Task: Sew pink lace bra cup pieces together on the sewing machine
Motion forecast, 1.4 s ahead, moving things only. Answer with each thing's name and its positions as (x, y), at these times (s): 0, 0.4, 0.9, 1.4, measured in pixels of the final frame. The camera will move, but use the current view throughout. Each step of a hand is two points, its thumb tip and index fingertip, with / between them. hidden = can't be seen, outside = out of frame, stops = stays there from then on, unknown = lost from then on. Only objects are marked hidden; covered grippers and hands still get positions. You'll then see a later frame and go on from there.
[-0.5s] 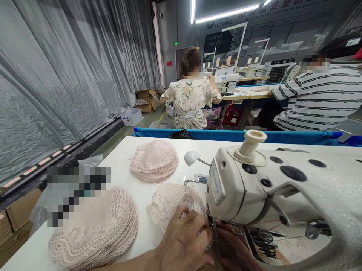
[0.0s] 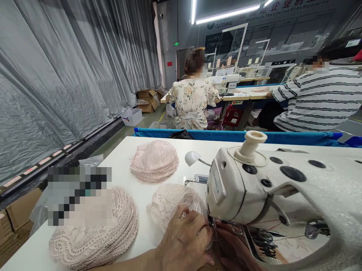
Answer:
left hand: (216, 263)/(206, 236) (219, 266)/(207, 238) (222, 267)/(207, 240) (223, 268)/(210, 238)

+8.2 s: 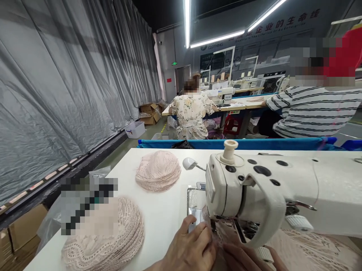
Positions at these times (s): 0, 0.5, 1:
pink lace bra cup: (218, 245) (226, 246) outside
left hand: (214, 242)/(214, 241) (220, 247)/(223, 248) outside

